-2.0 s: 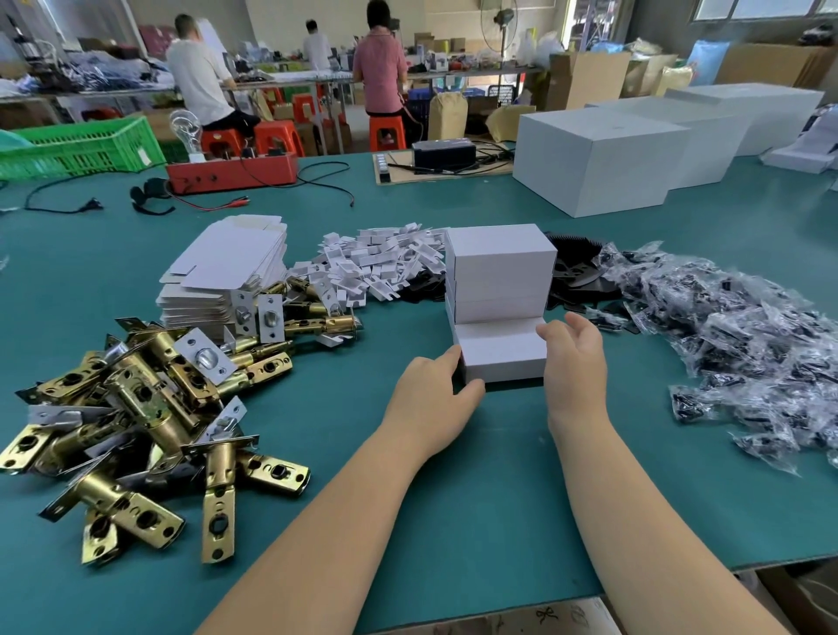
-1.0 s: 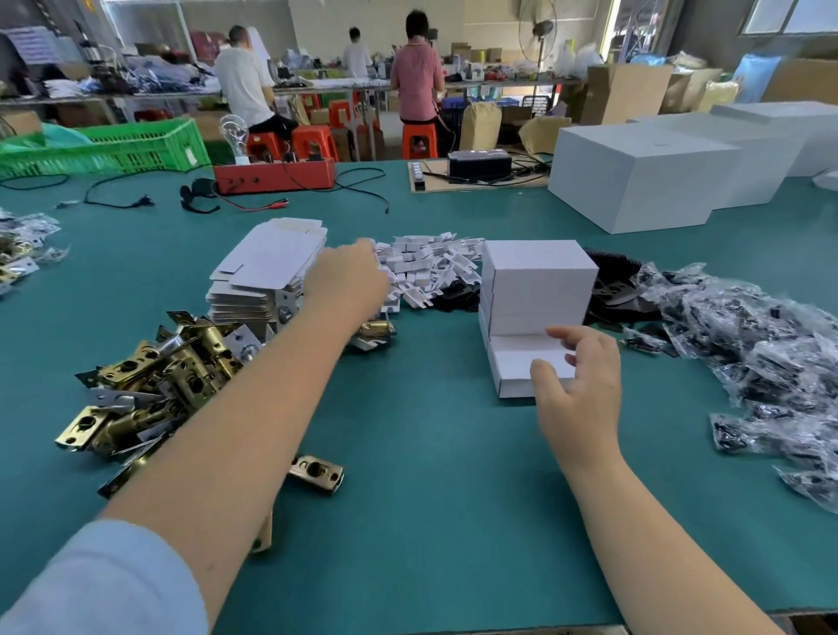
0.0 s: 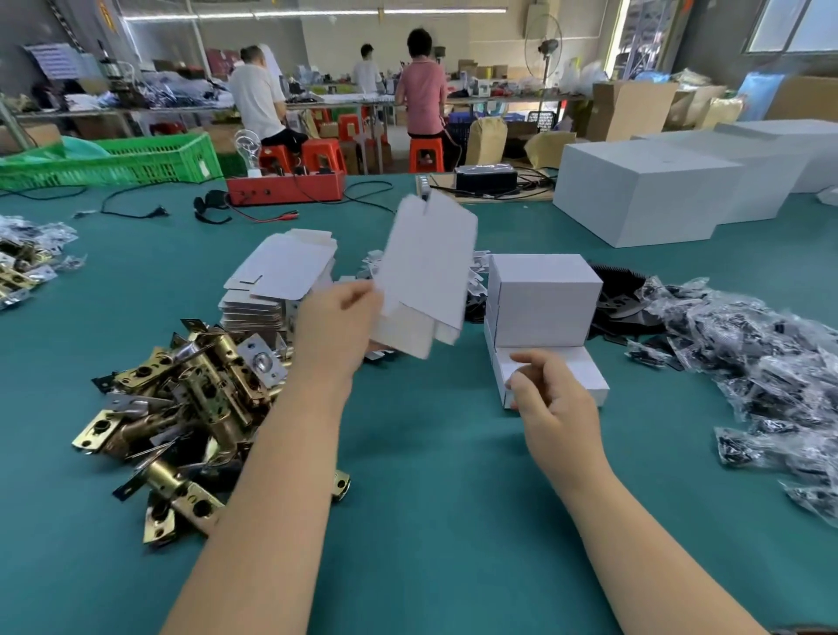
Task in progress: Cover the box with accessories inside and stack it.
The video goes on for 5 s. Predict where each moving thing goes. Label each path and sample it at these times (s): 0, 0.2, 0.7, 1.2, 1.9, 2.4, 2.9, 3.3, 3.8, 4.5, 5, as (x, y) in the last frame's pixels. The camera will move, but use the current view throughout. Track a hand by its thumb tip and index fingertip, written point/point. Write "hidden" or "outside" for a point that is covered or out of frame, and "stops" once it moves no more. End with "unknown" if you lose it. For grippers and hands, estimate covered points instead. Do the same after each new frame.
small white cardboard box: (427, 272) (500, 320) (487, 336) (502, 344) (515, 352) (500, 374) (479, 397) (493, 421) (521, 398) (477, 337) (502, 344)
left hand: (373, 295)/(386, 301) (450, 375)/(445, 325) (470, 408)/(470, 390) (472, 413)/(493, 383) (473, 422)/(512, 386) (478, 362)/(448, 424) (446, 338)/(454, 377) (465, 359)/(458, 399) (502, 374)/(478, 439) (439, 332)/(483, 351) (464, 353)/(469, 312)
right hand: (513, 371)/(509, 357) (512, 369)/(511, 345) (485, 397)/(521, 328) (544, 352)/(517, 355) (543, 353)/(511, 346) (512, 378)/(509, 359) (508, 365)/(495, 394) (508, 368)/(498, 382) (564, 352)/(552, 393) (494, 375)/(503, 358) (530, 356)/(524, 327)

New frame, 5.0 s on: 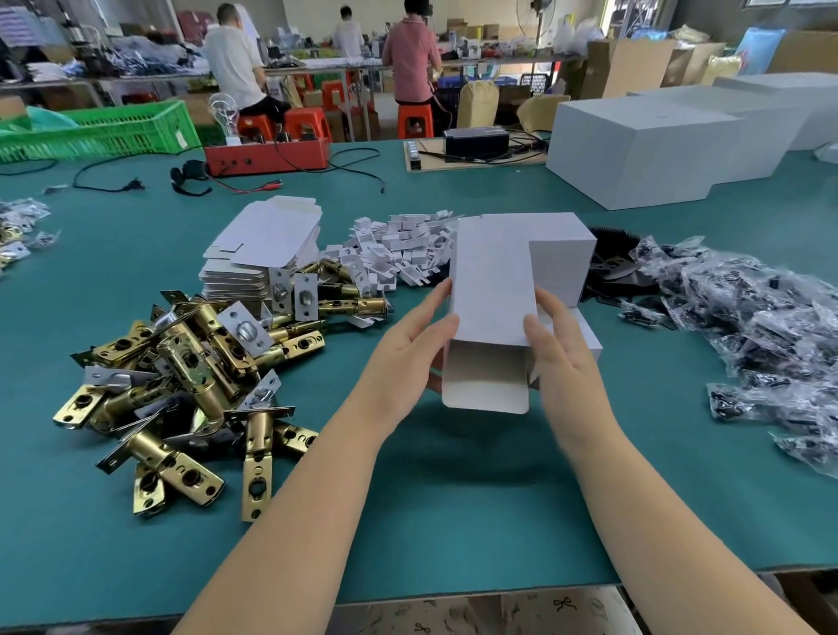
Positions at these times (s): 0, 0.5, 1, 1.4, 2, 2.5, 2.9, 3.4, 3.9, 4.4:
small white cardboard box: (492, 301) (477, 302) (468, 314) (498, 308) (422, 285) (437, 280) (454, 283) (449, 293) (449, 301) (459, 297)
left hand: (454, 314)/(459, 273) (440, 329)/(451, 283) (464, 340)/(446, 304) (474, 340)/(461, 293) (428, 303)/(431, 292) (454, 310)/(447, 294) (481, 326)/(460, 308) (475, 324)/(472, 307) (470, 322)/(479, 310) (484, 324)/(485, 313)
right hand: (522, 315)/(515, 286) (503, 352)/(512, 280) (485, 381)/(498, 289) (509, 353)/(525, 315) (472, 353)/(505, 309) (489, 352)/(502, 306) (513, 346)/(543, 311) (535, 311)/(509, 291) (531, 310)/(538, 271) (546, 303)/(541, 276)

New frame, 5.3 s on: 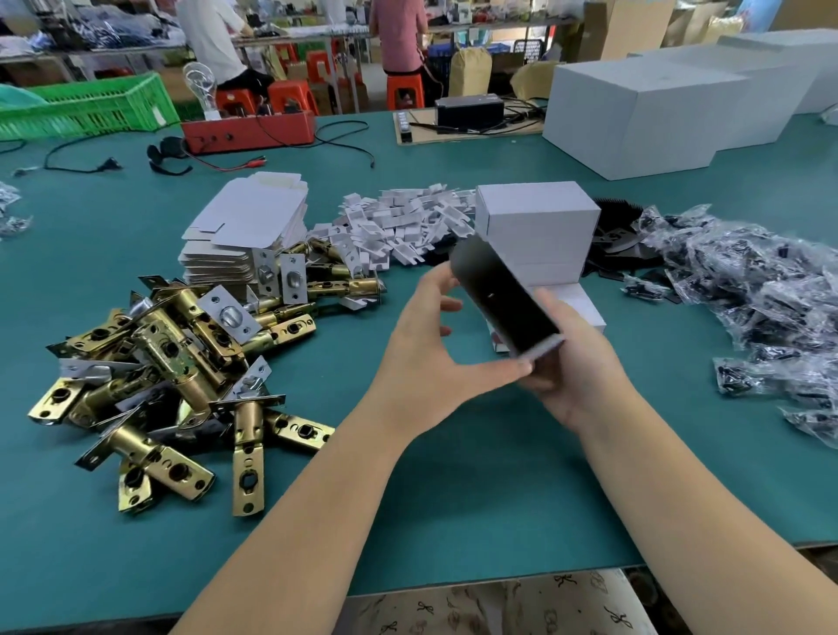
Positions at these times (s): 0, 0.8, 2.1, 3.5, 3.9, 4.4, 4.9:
small white cardboard box: (508, 304) (470, 332) (465, 334) (467, 345) stops
brass door latch: (343, 287) (343, 287) (343, 287) (363, 291) (365, 289) (372, 231) (466, 267)
left hand: (527, 361)/(486, 270) (422, 271)/(459, 291) (460, 299)/(441, 245) (331, 295)/(327, 281) (320, 284)/(329, 270) (362, 174)/(362, 119) (453, 225)/(477, 183)
right hand: (527, 301)/(510, 312) (481, 330)/(503, 255) (490, 314)/(521, 243) (489, 315)/(488, 288) (490, 315)/(493, 284) (489, 316)/(489, 288) (487, 318)/(484, 286)

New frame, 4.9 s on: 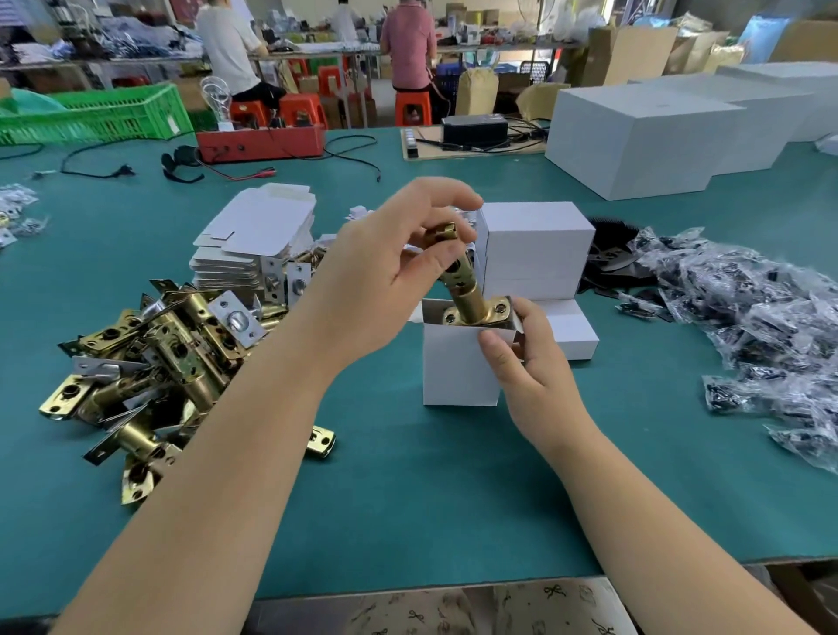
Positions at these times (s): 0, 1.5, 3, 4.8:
brass door latch: (462, 281) (460, 322) (463, 319) (478, 314)
small white plastic insert: hidden (425, 222) (435, 304) hidden
left hand: (452, 241)/(475, 204) (429, 229)/(424, 183) (420, 269)/(415, 285) (440, 285)/(440, 276)
right hand: (482, 330)/(480, 299) (480, 332)/(473, 305) (473, 337)/(475, 298) (489, 337)/(497, 298)

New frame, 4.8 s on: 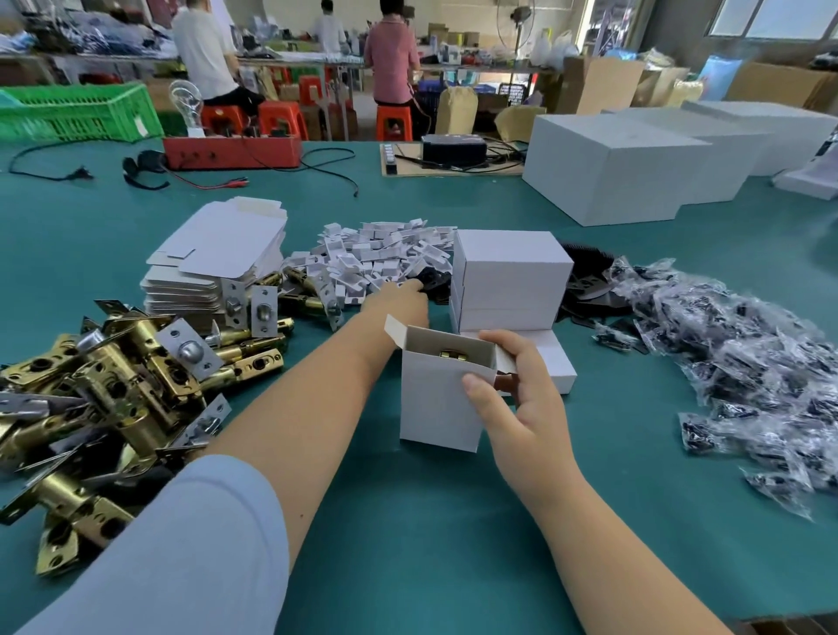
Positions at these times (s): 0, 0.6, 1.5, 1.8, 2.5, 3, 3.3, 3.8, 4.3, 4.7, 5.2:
black strike plate: hidden (433, 286) (406, 271) (432, 312) (422, 343) hidden hidden hidden hidden hidden hidden
small clear bag of screws: (618, 339) (618, 339) (618, 339) (618, 339) (618, 339) (618, 339) (611, 329) (596, 306) (431, 335) hidden hidden
left hand: (415, 309)/(416, 299) (435, 309)/(425, 293) (386, 248)/(423, 256) (424, 287)/(450, 302) (398, 333)/(440, 298) (419, 337)/(452, 328) (416, 338)/(447, 330) (408, 329)/(454, 323) (405, 330)/(461, 318) (402, 333)/(454, 317) (398, 317)/(432, 296)
right hand: (465, 377)/(474, 336) (466, 377)/(472, 338) (485, 357)/(480, 323) (448, 318)/(444, 309) (455, 342)/(439, 339) (615, 347)/(612, 312) (597, 350)/(613, 337) (620, 268)/(605, 276) (434, 295)/(423, 305) (412, 337)/(416, 344) (535, 344)/(532, 327)

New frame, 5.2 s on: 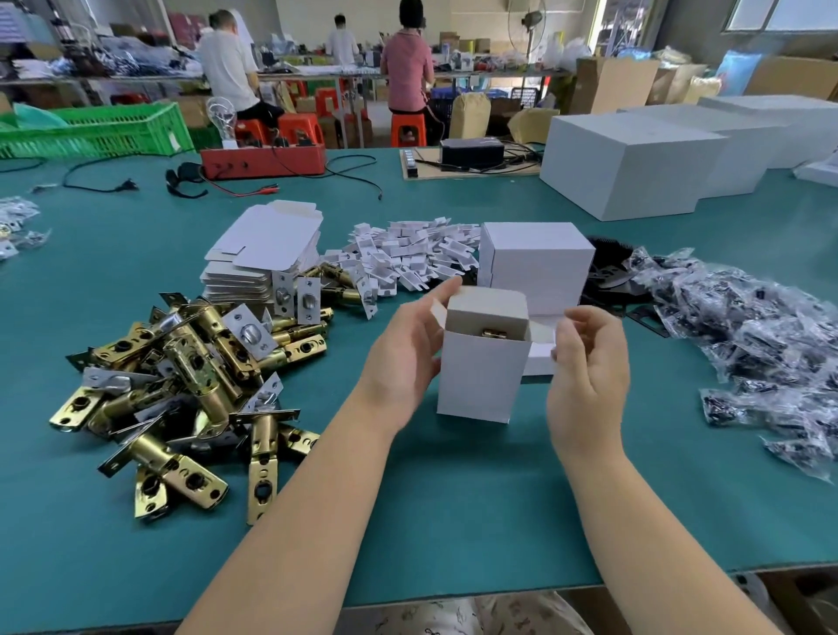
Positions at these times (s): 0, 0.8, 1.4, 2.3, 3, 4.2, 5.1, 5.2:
small white cardboard box: (482, 363) (480, 367) (479, 369) (477, 374) (478, 361) (547, 340) (544, 329) (544, 330)
left hand: (437, 298)/(466, 280) (468, 329)/(490, 325) (483, 327)/(486, 310) (475, 348)/(490, 315) (473, 329)/(484, 312) (533, 387)/(505, 317) (495, 345)/(485, 363) (498, 345)/(484, 366)
right hand: (563, 318)/(560, 303) (509, 325)/(515, 297) (502, 324)/(498, 312) (495, 338)/(493, 318) (469, 367)/(500, 301) (600, 321)/(606, 313) (582, 324)/(591, 312) (583, 319)/(595, 308)

